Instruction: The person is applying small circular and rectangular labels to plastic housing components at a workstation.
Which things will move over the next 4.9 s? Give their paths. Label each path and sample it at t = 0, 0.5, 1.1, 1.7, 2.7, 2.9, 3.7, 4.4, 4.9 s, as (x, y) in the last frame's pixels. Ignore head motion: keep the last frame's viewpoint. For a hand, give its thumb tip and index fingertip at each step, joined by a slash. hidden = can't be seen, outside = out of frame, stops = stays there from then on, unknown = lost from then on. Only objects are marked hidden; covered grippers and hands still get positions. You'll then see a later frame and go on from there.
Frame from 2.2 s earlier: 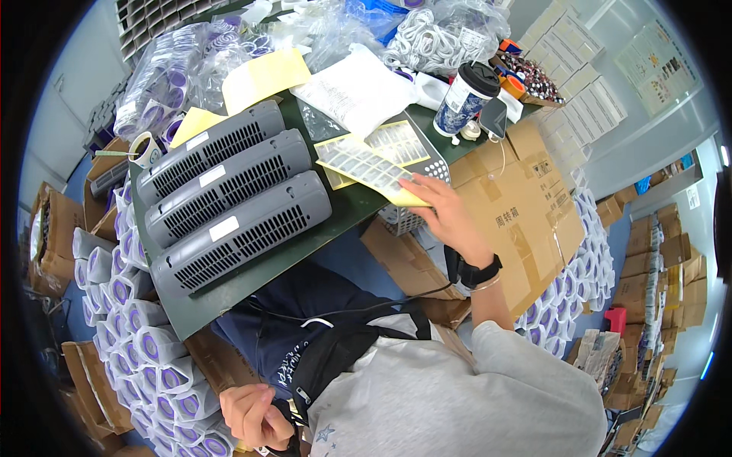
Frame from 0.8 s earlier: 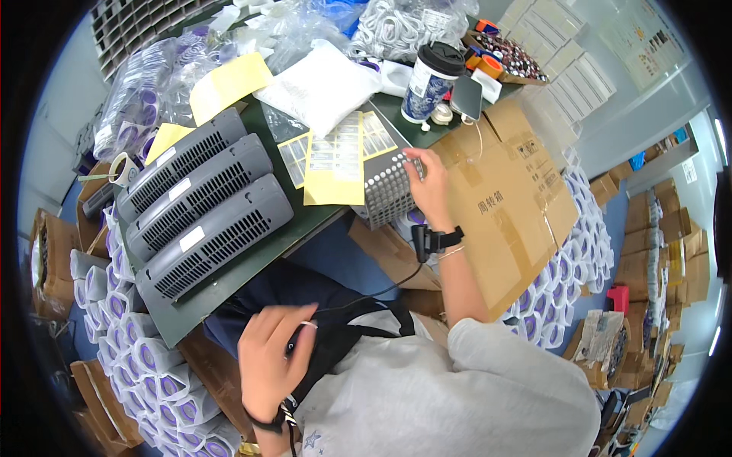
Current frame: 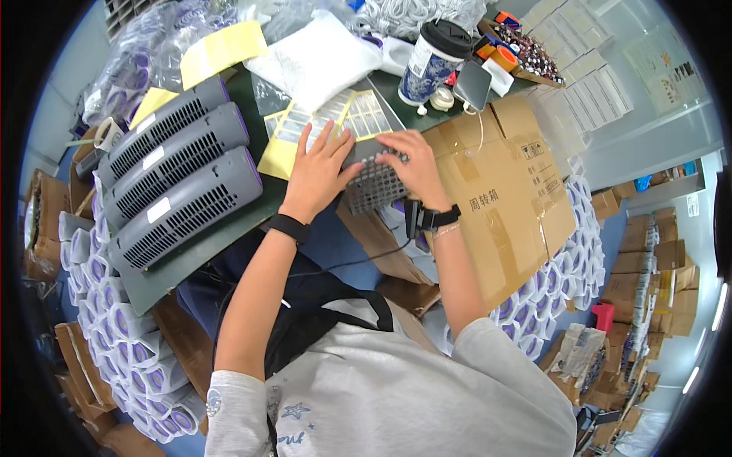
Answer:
gray sheet of round stickers: (373, 178) (370, 185) (365, 183) (360, 174) (361, 162) (350, 156) (371, 163) (385, 167) (367, 165)
left hand: (358, 166)/(352, 137) (360, 173)/(359, 154) (361, 173)/(354, 141) (358, 160)/(349, 145) (352, 143)/(346, 140) (339, 146)/(344, 140) (377, 124)/(368, 122) (375, 134)/(366, 136) (353, 153)/(354, 152)
right hand: (382, 157)/(380, 139) (381, 163)/(373, 147) (380, 163)/(369, 141) (380, 149)/(373, 134) (372, 144)/(373, 130) (368, 135)/(369, 134) (357, 125)/(356, 121) (390, 131)/(394, 129) (397, 121)/(394, 118)

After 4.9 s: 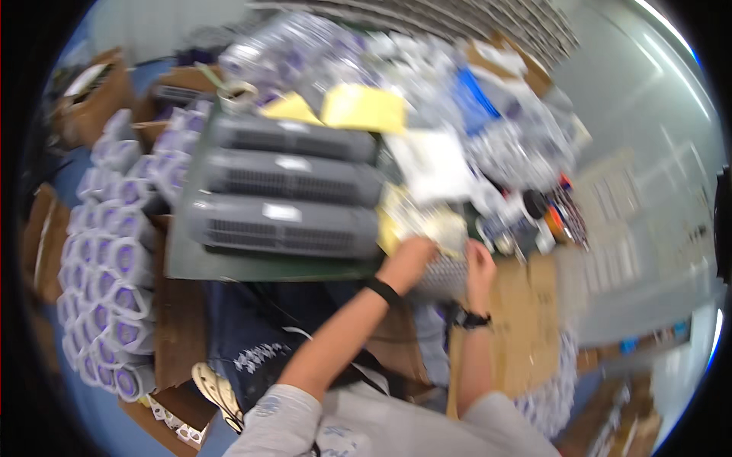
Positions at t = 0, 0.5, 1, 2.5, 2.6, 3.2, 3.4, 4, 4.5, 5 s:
gray vented plastic housing: (284, 226) (284, 226) (284, 226) (284, 226) (284, 226) (284, 226) (284, 226) (292, 237) (294, 251) (291, 258)
left hand: (433, 257)/(433, 257) (436, 258)/(435, 254) (436, 257)/(431, 255) (451, 254)/(448, 250) (453, 255)/(451, 250) (449, 237)/(442, 240) (425, 252)/(422, 252) (182, 216)/(201, 202) (182, 250)/(195, 236) (165, 270)/(190, 243)
right hand: (472, 248)/(469, 244) (448, 280)/(456, 261) (445, 278)/(457, 261) (483, 241)/(466, 239) (486, 241)/(468, 238) (490, 262)/(477, 256) (491, 275)/(487, 268) (400, 227)/(397, 219) (388, 257)/(390, 248) (382, 270)/(385, 256)

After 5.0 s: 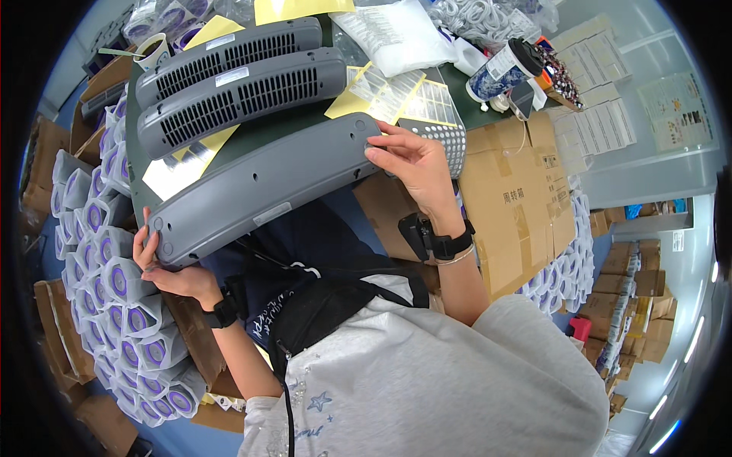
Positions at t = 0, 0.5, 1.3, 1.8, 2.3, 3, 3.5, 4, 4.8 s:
left hand: (142, 278)/(153, 232) (144, 281)/(154, 233) (143, 264)/(152, 226) (147, 258)/(154, 227) (149, 255)/(154, 229) (151, 258)/(154, 229) (161, 255)/(163, 231) (159, 212)/(160, 215) (173, 217)/(164, 210)
right hand: (371, 157)/(369, 139) (375, 157)/(370, 143) (360, 122)/(362, 114) (355, 126)/(354, 116) (365, 118)/(356, 112) (360, 132)/(358, 117) (360, 130)/(361, 121) (369, 121)/(359, 117) (370, 126)/(360, 118)

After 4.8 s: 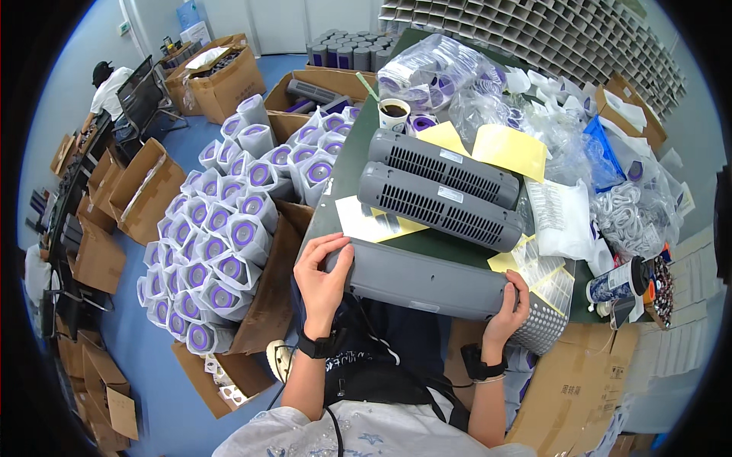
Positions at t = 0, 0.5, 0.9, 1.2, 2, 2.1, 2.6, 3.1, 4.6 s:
left hand: (348, 249)/(345, 238) (347, 260)/(339, 262) (349, 275)/(337, 262) (349, 271)/(333, 247) (333, 268)/(333, 235) (332, 270)/(332, 235) (334, 267)/(335, 238) (334, 272)/(337, 242) (331, 251)/(332, 246)

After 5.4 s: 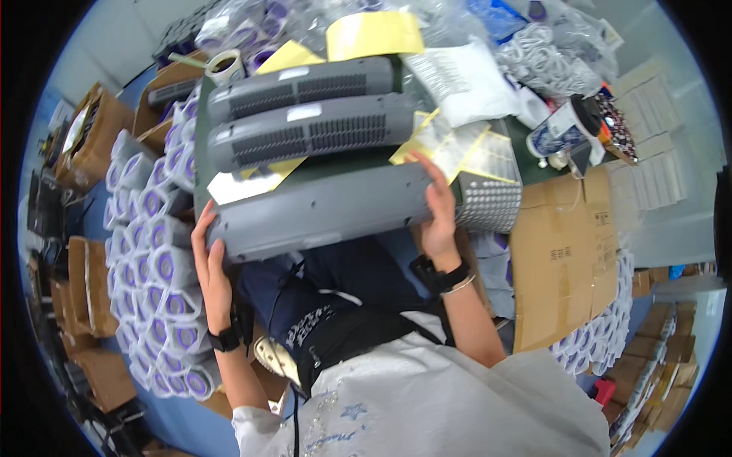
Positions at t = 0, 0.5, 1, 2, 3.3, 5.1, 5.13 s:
gray sheet of round stickers: (489, 202) (489, 202) (478, 198) (475, 205) (478, 201) (487, 217) (485, 217)
gray vented plastic housing: (321, 211) (319, 208) (305, 188) (323, 185) stops
left hand: (218, 243)/(211, 211) (204, 231)/(212, 210) (188, 206)/(194, 186) (453, 189)/(454, 183) (468, 171)/(466, 161) (478, 198)/(474, 192) (479, 199)/(475, 193)
right hand: (431, 187)/(418, 157) (412, 183)/(407, 175) (484, 187)/(487, 180) (482, 186)/(480, 181) (476, 198)/(480, 181) (484, 195)/(484, 187) (484, 195)/(485, 187)

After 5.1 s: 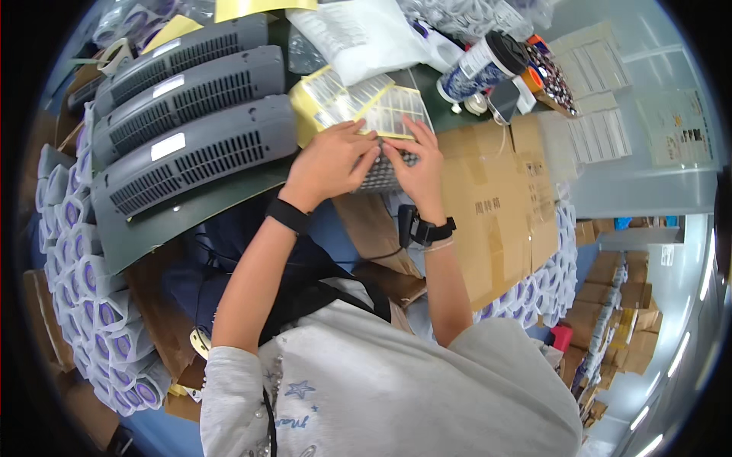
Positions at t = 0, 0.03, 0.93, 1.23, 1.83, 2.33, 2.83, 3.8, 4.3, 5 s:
gray vented plastic housing: (186, 101) (186, 101) (200, 97) (198, 102) (202, 104) (205, 103) (204, 102) (203, 104) stops
left hand: (372, 151)/(370, 144) (373, 152)/(371, 145) (93, 127)/(100, 118) (99, 131)/(104, 122) (100, 146)/(103, 148) (107, 143)/(103, 146) (110, 142)/(106, 145) (109, 130)/(108, 127) (108, 136)/(113, 130) (105, 146)/(107, 124)
right hand: (384, 147)/(384, 138) (384, 147)/(384, 138) (406, 135)/(408, 132) (405, 132)/(405, 131) (307, 47)/(312, 47) (289, 64)/(290, 59) (288, 66)/(287, 60) (293, 65)/(292, 67) (293, 65)/(293, 66) (431, 144)/(435, 140)

